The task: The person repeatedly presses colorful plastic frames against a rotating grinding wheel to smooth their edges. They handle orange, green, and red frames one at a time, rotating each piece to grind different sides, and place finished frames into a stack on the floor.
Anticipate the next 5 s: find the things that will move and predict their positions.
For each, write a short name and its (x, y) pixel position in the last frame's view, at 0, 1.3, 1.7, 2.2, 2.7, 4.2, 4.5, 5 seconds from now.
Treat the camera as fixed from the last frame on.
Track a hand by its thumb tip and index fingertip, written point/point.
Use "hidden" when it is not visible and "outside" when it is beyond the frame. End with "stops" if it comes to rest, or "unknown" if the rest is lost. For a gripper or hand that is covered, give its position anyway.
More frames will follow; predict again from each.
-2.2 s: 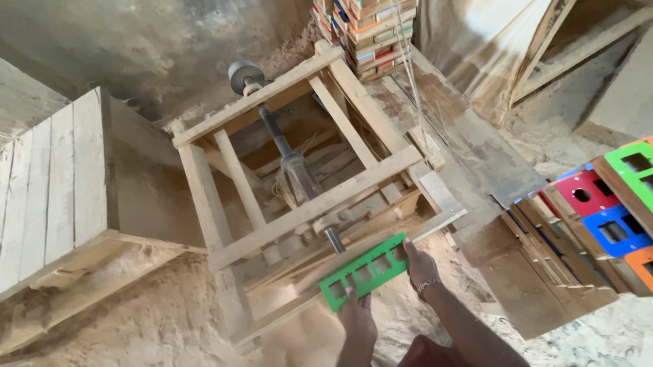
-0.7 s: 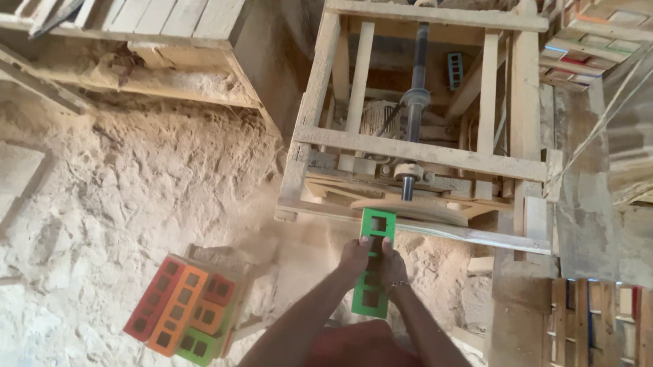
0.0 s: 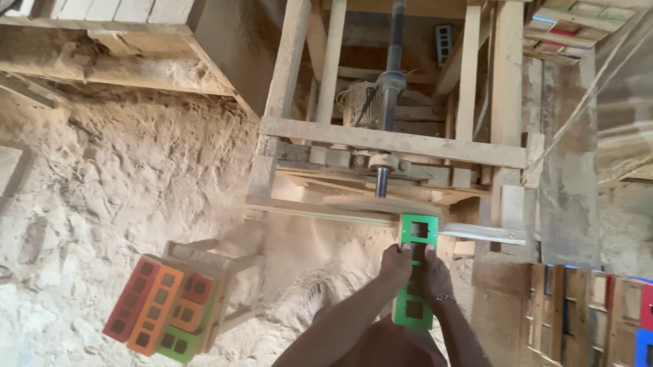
long green frame with square cutouts: (416, 270) (389, 243) (381, 251) (371, 252) (366, 290) (351, 291) (390, 257) (382, 245)
left hand: (408, 245)/(408, 253) (363, 221)/(370, 225) (363, 225)/(367, 222) (361, 220)/(366, 224) (360, 282)/(355, 249) (308, 284)/(308, 265) (352, 247)/(351, 239) (360, 223)/(368, 224)
right hand: (431, 246)/(413, 264) (431, 258)/(411, 264) (418, 269)/(396, 271) (405, 283)/(381, 287) (376, 280)/(381, 265) (391, 285)/(389, 281) (425, 263)/(419, 265) (415, 254)/(401, 263)

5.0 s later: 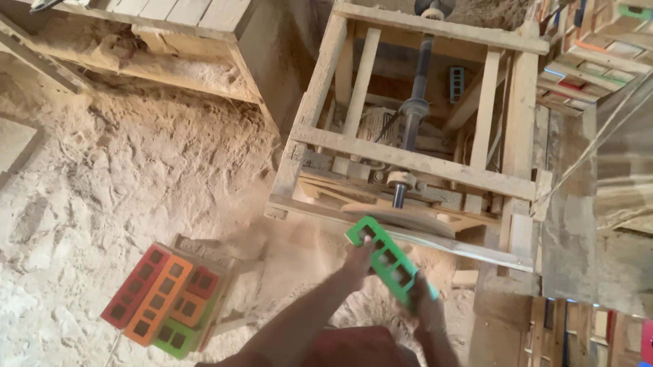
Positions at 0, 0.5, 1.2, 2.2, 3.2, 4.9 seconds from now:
long green frame with square cutouts: (390, 261) (397, 258) (367, 290) (349, 259) (526, 363) hidden
left hand: (371, 237)/(378, 239) (376, 236)/(374, 239) (367, 275)/(367, 251) (316, 265)/(320, 272) outside/(488, 342) (308, 311)/(297, 304)
right hand: (422, 273)/(406, 282) (428, 273)/(415, 282) (386, 291)/(395, 271) (381, 234)/(382, 249) outside unknown

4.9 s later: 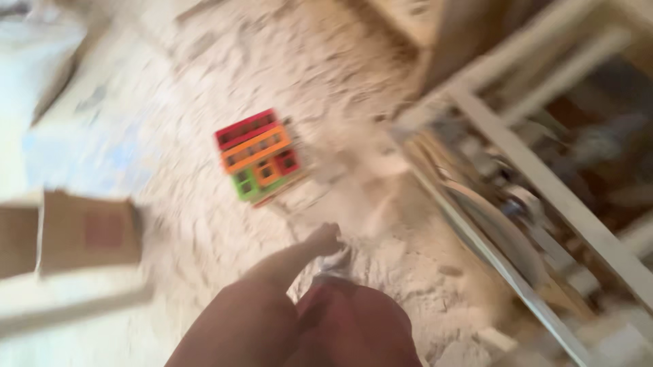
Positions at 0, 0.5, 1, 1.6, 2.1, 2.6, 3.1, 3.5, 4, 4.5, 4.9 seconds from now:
long orange frame with square cutouts: (255, 149) (249, 147) (289, 176) (440, 289) (458, 243) (444, 207) (512, 283) (519, 347) (481, 320) (422, 257) (426, 247)
left hand: (345, 247)/(340, 235) (270, 181)/(257, 167) (307, 195)/(305, 196) (398, 276)/(393, 281) (420, 220)/(419, 223) (413, 190)/(412, 197) (465, 255)/(465, 255) (448, 296)/(460, 286) (399, 297)/(412, 248) (428, 243)/(435, 246) (434, 232)/(436, 242)

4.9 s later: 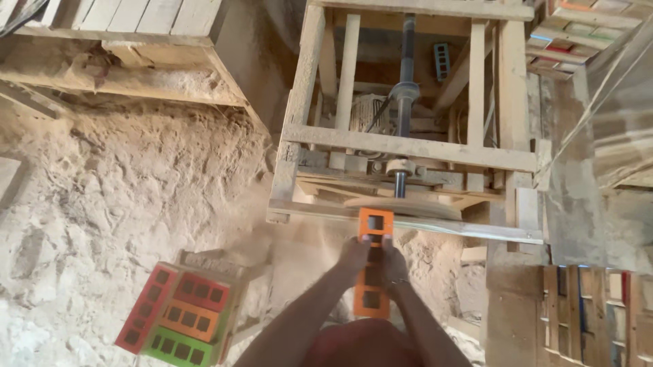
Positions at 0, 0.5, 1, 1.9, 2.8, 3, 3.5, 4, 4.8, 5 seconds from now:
long orange frame with square cutouts: (373, 262) (441, 272) (415, 290) (362, 225) (443, 246) (447, 280) (377, 273) (387, 268) (458, 276) (439, 294)
left hand: (370, 235)/(377, 239) (436, 245)/(436, 249) (392, 277)/(393, 260) (341, 224)/(344, 221) (406, 249)/(412, 247) (407, 286)/(386, 260) (368, 245)/(373, 247) (380, 238)/(383, 244) (448, 250)/(442, 249) (415, 270)/(419, 260)
right hand: (387, 236)/(371, 249) (435, 261)/(449, 250) (434, 272)/(443, 255) (415, 225)/(396, 245) (496, 251)/(485, 252) (457, 274)/(473, 263) (390, 244)/(374, 251) (403, 238)/(385, 255) (466, 249)/(451, 258) (435, 266)/(439, 259)

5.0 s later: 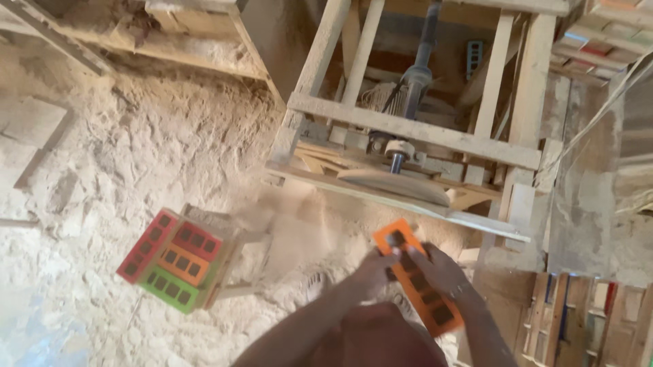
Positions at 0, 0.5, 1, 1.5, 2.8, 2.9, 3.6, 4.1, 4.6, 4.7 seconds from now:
long orange frame with square cutouts: (417, 277) (400, 224) (370, 244) (386, 241) (361, 236) (355, 232) (350, 268) (404, 255) (395, 225) (389, 231)
left hand: (397, 249)/(404, 242) (372, 209)/(381, 212) (363, 212)/(369, 222) (375, 208)/(383, 218) (330, 247)/(336, 254) (323, 237)/(330, 247) (307, 269)/(310, 251) (363, 243)/(366, 239) (379, 208)/(388, 210) (377, 209)/(386, 215)
right hand: (418, 249)/(426, 246) (446, 232)/(433, 237) (400, 273)/(378, 275) (422, 262)/(403, 265) (387, 206)/(389, 221) (385, 207)/(386, 220) (388, 293)/(398, 268) (441, 266)/(437, 267) (434, 234)/(427, 240) (425, 247)/(415, 250)

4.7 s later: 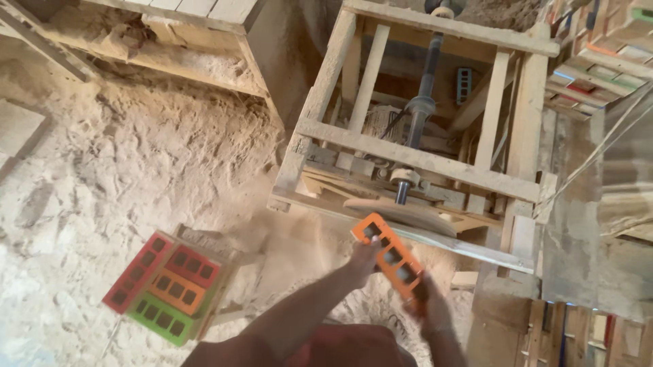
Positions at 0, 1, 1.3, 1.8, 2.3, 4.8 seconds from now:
long orange frame with square cutouts: (391, 257) (379, 271) (374, 293) (365, 269) (349, 249) hidden
left hand: (379, 235)/(387, 241) (375, 245)/(376, 238) (373, 278)/(378, 259) (338, 283)/(345, 284) (328, 248)/(327, 254) (238, 305)/(218, 295)
right hand: (428, 274)/(416, 276) (391, 299)/(389, 301) (393, 282)/(395, 268) (392, 241)/(383, 248) (386, 236)/(373, 242) unknown

